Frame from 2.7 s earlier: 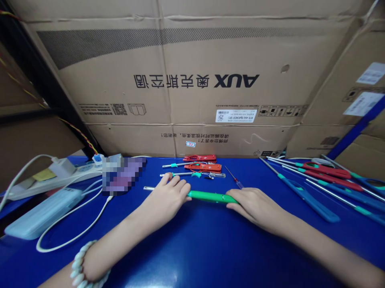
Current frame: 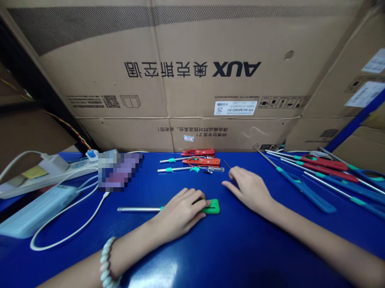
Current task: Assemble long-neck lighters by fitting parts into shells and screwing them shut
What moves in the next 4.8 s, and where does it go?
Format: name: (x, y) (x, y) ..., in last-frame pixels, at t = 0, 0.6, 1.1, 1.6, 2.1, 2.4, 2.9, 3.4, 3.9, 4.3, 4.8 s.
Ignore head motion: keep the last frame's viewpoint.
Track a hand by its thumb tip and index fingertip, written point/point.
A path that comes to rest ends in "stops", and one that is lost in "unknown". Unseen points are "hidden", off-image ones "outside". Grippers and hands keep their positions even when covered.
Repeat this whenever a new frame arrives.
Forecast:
purple-handled screwdriver: (233, 174) (258, 157) (233, 185) (233, 185) (216, 178) (221, 181) (219, 182) (219, 184) stops
right hand: (224, 182)/(231, 183) (252, 157)/(256, 156) (234, 185)/(230, 186) (234, 185)/(230, 186) (212, 177)/(209, 173) (216, 182)/(214, 176) (221, 180)/(205, 167) (218, 185)/(209, 180) (214, 190)/(208, 179) (216, 188)/(207, 178) (222, 183)/(204, 174)

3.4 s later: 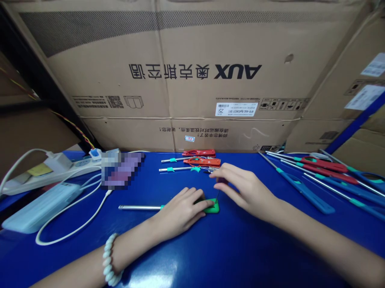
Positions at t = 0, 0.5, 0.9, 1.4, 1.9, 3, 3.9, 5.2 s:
right hand: (218, 183)/(209, 179) (215, 188)/(209, 178) (216, 186)/(208, 177) (222, 181)/(205, 172) (217, 186)/(212, 184) (221, 185)/(206, 182) (214, 188)/(213, 184) (211, 185)/(218, 188)

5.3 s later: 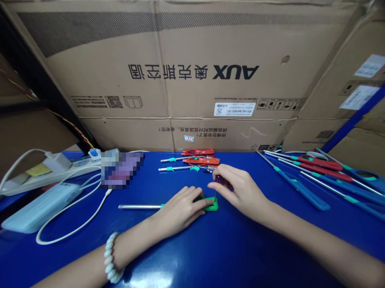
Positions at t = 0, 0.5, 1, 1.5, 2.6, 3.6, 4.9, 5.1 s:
green long-neck lighter: (185, 206) (185, 206) (185, 206) (186, 207) (196, 207) (287, 181) (291, 186) (291, 186)
purple-handled screwdriver: (217, 182) (221, 177) (223, 183) (234, 168) (239, 173) stops
left hand: (205, 210)/(215, 202) (204, 210)/(215, 203) (204, 210)/(215, 202) (201, 196)/(206, 183) (208, 215)/(212, 195) (193, 204)/(202, 196) (192, 189)/(198, 187) (189, 183)/(192, 169)
right hand: (210, 182)/(216, 185) (219, 177)/(216, 177) (221, 184)/(220, 190) (223, 170)/(224, 172) (226, 193)/(221, 188) (281, 177)/(281, 176) (206, 168)/(204, 163) (206, 168)/(204, 163)

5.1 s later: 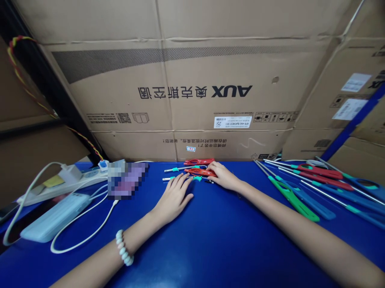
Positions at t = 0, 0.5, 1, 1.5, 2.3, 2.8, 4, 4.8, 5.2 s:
red lighter shell half: (201, 171) (202, 192) (206, 199) (208, 188) stops
red lighter shell half: hidden (200, 195) (200, 204) (201, 198) (202, 196) stops
metal lighter neck with teal trigger and wires: (186, 178) (182, 203) (181, 212) stops
clear lighter gas tank: (218, 179) (218, 179) (218, 179) (218, 179) (218, 179) (231, 206) (218, 198) (213, 203) (213, 204)
left hand: (192, 193)/(194, 179) (188, 201)/(187, 202) (187, 207)/(188, 209) (194, 205)/(198, 203) (200, 201)/(201, 204) (216, 185)/(216, 189) (207, 196)/(205, 197) (208, 201)/(205, 201) (209, 201)/(204, 203)
right hand: (208, 177)/(206, 173) (209, 200)/(206, 193) (212, 204)/(209, 200) (218, 189)/(213, 180) (226, 204)/(229, 205) (235, 209)/(236, 207) (215, 203)/(218, 200) (214, 207)/(208, 204) (213, 207)/(208, 204)

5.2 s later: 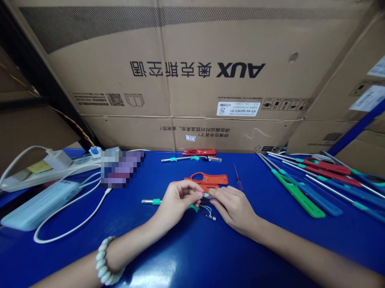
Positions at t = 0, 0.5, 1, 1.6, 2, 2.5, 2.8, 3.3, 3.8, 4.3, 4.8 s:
clear lighter gas tank: (213, 197) (213, 197) (213, 197) (213, 199) (213, 200) (213, 201) (213, 193) (224, 175) (226, 175) (217, 192) (216, 193)
left hand: (208, 194)/(203, 195) (210, 196)/(203, 198) (206, 192)/(200, 206) (206, 195)/(196, 207) (207, 196)/(196, 208) (207, 198)/(196, 210) (204, 190)/(200, 203) (209, 198)/(211, 201) (207, 193)/(209, 198) (204, 189)/(204, 195) (205, 189)/(204, 196)
right hand: (213, 200)/(207, 196) (213, 200)/(207, 197) (214, 199)/(208, 197) (213, 200)/(211, 198) (215, 198)/(212, 201) (215, 198)/(214, 202) (213, 195)/(213, 198) (225, 179)/(218, 176) (229, 179)/(223, 177) (216, 194)/(213, 195) (216, 194)/(212, 194)

